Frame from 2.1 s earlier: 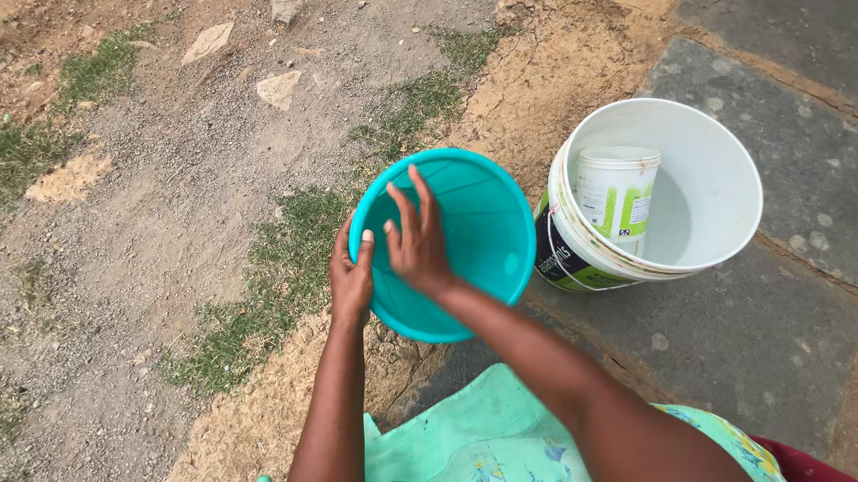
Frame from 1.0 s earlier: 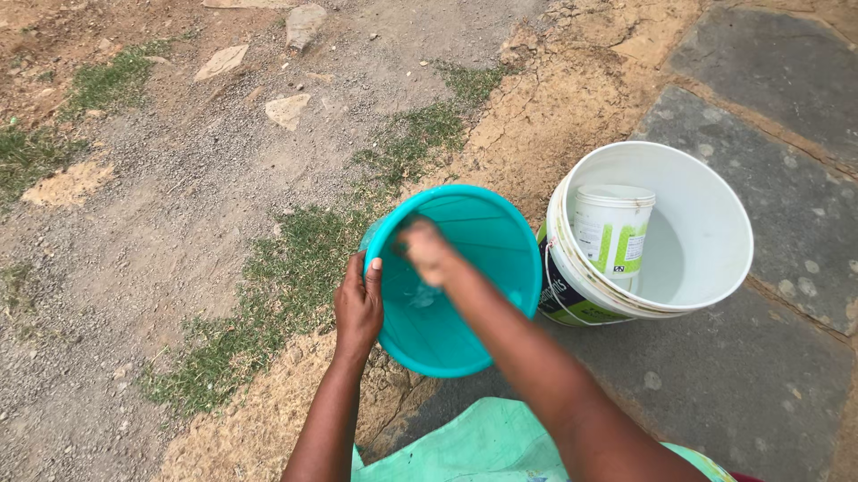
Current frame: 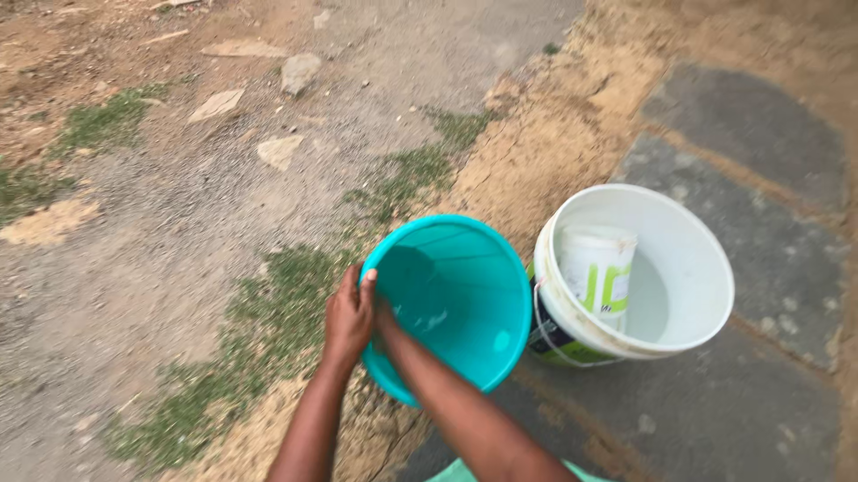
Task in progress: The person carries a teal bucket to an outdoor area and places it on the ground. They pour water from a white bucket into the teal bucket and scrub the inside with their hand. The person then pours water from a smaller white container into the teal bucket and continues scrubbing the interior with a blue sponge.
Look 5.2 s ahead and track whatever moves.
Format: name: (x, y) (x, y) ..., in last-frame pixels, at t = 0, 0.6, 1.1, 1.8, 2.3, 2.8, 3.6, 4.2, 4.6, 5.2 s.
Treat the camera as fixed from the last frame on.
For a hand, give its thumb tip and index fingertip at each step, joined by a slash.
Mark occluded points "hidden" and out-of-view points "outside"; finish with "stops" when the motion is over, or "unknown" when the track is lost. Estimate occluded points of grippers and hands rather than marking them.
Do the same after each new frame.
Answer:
teal plastic bucket: (442, 307) (440, 307) (434, 301) (427, 297) stops
left hand: (369, 276)/(363, 266) (383, 277)/(377, 248) (382, 280)/(378, 251) (371, 278)/(369, 260) (373, 284)/(368, 266) (378, 286)/(376, 269) stops
right hand: (361, 288)/(353, 294) (429, 275)/(429, 258) (400, 285)/(404, 270) (430, 284)/(438, 275) (383, 241)/(386, 229) (405, 249)/(409, 237) (411, 254)/(414, 241) (374, 265)/(377, 252) (400, 265)/(405, 254) (375, 275)/(377, 260)

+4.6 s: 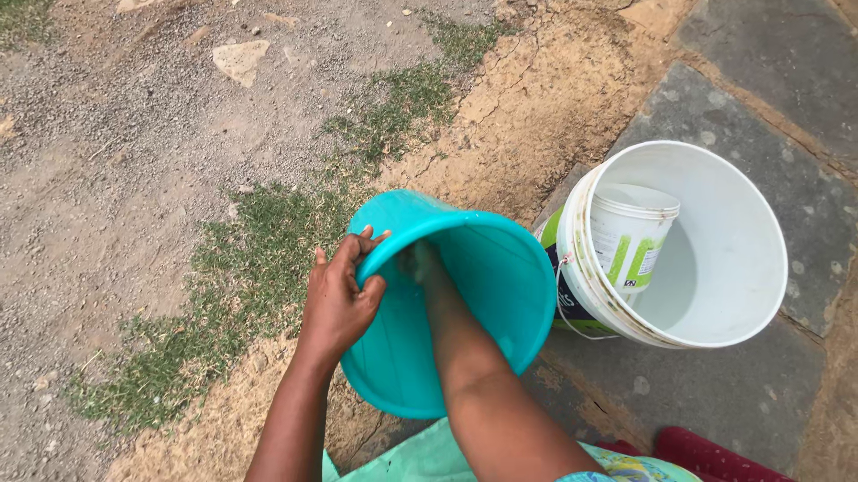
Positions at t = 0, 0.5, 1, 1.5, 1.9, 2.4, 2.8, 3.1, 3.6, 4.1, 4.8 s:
teal plastic bucket: (441, 295) (444, 298) (445, 305) (446, 302) (450, 306) (448, 296) (439, 299) (395, 273) (364, 277) (374, 268) (360, 242)
left hand: (375, 281)/(373, 255) (371, 281)/(372, 259) (373, 283)/(374, 262) (379, 293)/(384, 271) (384, 292)/(390, 271) (396, 289)/(401, 259) (358, 265)/(346, 250) (299, 245)/(285, 244) (260, 264)/(244, 262) (340, 324)/(290, 259) (379, 355)/(385, 334)
right hand: (395, 227)/(401, 213) (368, 240)/(368, 221) (372, 257)/(370, 237) (412, 247)/(417, 241) (367, 232)/(370, 226) (400, 250)/(399, 253) (367, 217)/(352, 220) (316, 308)/(318, 300) (433, 215)/(433, 211) (448, 236)/(446, 218) (455, 233)/(451, 222)

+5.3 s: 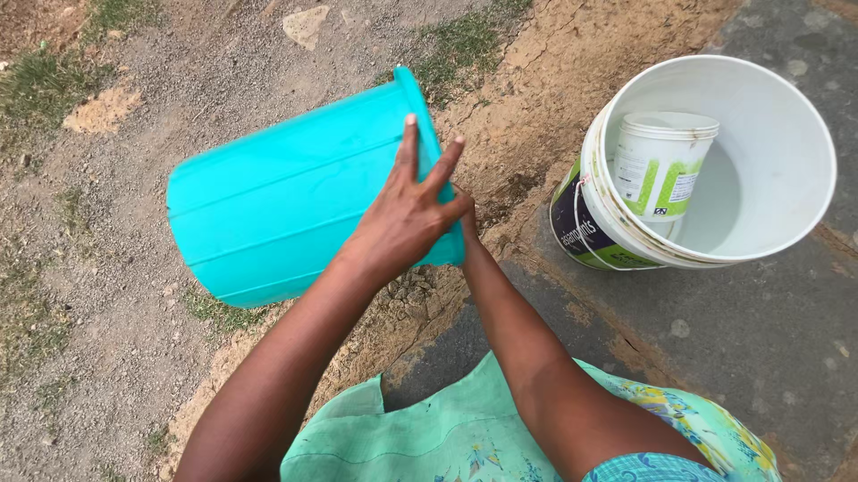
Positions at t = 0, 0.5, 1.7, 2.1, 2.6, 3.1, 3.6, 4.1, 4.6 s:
teal plastic bucket: (322, 194) (323, 143) (406, 186) (390, 185) (398, 193) (412, 194) (394, 207) (400, 193) (398, 208)
left hand: (440, 215)/(458, 207) (525, 186)/(510, 180) (310, 147)/(310, 160) (304, 168)/(307, 182) (347, 176)/(343, 182) (377, 200)/(369, 202) (376, 181)/(366, 163) (389, 180)/(391, 168) (388, 205)/(380, 178)
right hand: (438, 190)/(426, 183) (449, 185)/(432, 176) (351, 200)/(356, 150) (466, 127)/(486, 109) (351, 188)/(346, 153) (488, 148)/(493, 143) (456, 164)/(478, 144) (383, 179)/(378, 138) (436, 164)/(440, 143)

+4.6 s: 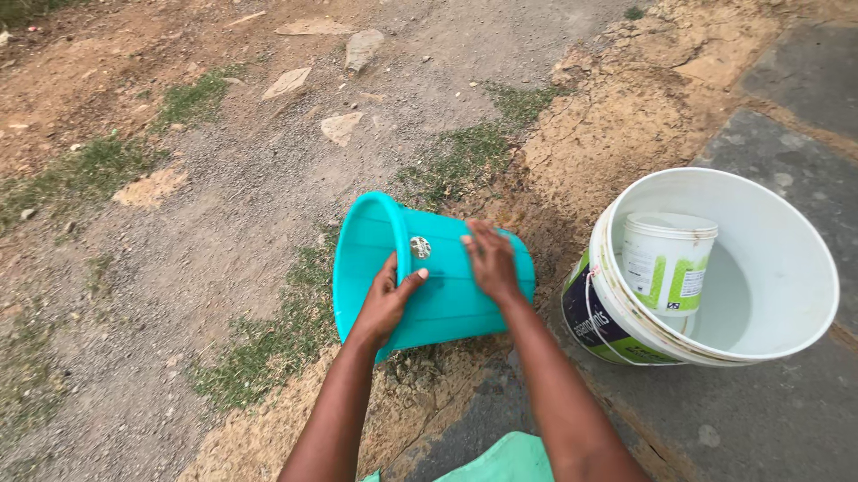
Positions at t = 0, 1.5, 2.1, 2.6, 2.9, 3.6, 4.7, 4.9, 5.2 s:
teal plastic bucket: (432, 276) (420, 289) (422, 268) (425, 280) (431, 261) (428, 275) (433, 294) (439, 284) (449, 272)
left hand: (424, 273)/(417, 248) (393, 240)/(394, 237) (405, 290)/(416, 266) (410, 249)/(412, 242) (432, 288)/(431, 264) (417, 255)/(404, 235) (399, 247)/(401, 242) (412, 251)/(417, 240) (435, 258)/(433, 243)
right hand: (466, 239)/(469, 221) (418, 261)/(424, 232) (491, 244)/(500, 231) (408, 262)/(398, 232) (458, 235)/(459, 212) (431, 251)/(442, 223) (407, 269)/(409, 239) (418, 256)/(411, 230) (518, 147)/(532, 160)

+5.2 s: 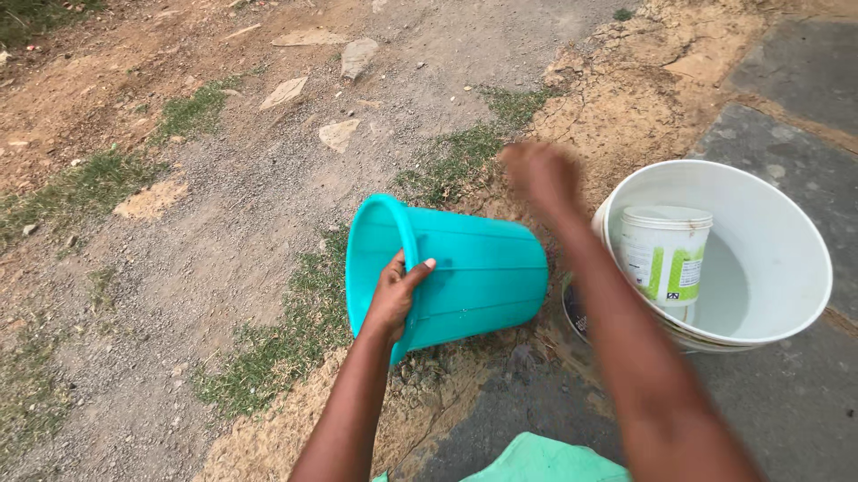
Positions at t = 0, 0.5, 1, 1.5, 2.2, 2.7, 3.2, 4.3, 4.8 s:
teal plastic bucket: (446, 276) (448, 279) (449, 277) (443, 278) (438, 272) (424, 282) (427, 288) (422, 247) (421, 259)
small white container with green label: (662, 256) (665, 263) (664, 266) (682, 246) (527, 289) (456, 293) (493, 305) (500, 274) (503, 299)
left hand: (433, 262)/(431, 248) (436, 273)/(432, 252) (435, 273)/(431, 250) (427, 265)/(423, 249) (412, 241)/(401, 221) (393, 246)/(386, 228) (408, 229)/(387, 257) (423, 250)/(417, 232) (423, 243)/(403, 259)
right hand: (511, 152)/(525, 164) (659, 243)/(674, 231) (626, 248)/(643, 229) (680, 227)/(698, 202) (542, 283)/(541, 259) (461, 301)/(465, 277) (473, 300)/(482, 277) (479, 291)/(487, 257) (471, 305)/(479, 273)

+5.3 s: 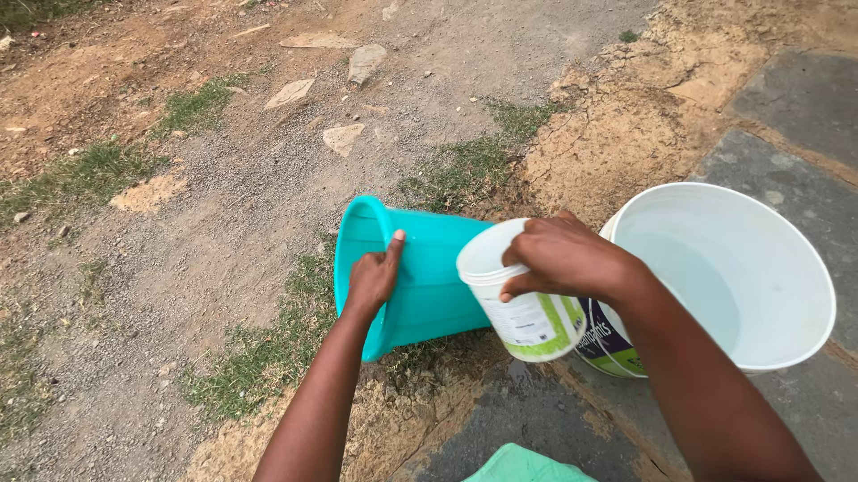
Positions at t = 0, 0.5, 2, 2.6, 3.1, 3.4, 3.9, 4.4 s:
teal plastic bucket: (426, 274) (436, 278) (418, 266) (413, 279) (427, 287) (414, 286) (438, 258) (426, 261)
small white container with green label: (521, 291) (533, 307) (513, 286) (508, 310) (567, 275) (520, 302) (568, 262) (565, 317)
left hand: (402, 243)/(393, 272) (395, 251)/(392, 248) (413, 256)/(408, 246) (441, 253)/(437, 230) (414, 242)/(387, 256) (445, 235)/(433, 236) (432, 243)/(429, 223) (421, 292)/(434, 266)
right hand: (509, 302)/(510, 270) (533, 309)/(528, 290) (494, 303)/(515, 272) (463, 311)/(472, 265) (543, 283)/(546, 246) (483, 300)/(486, 260) (543, 272)/(549, 234) (515, 301)/(519, 264)

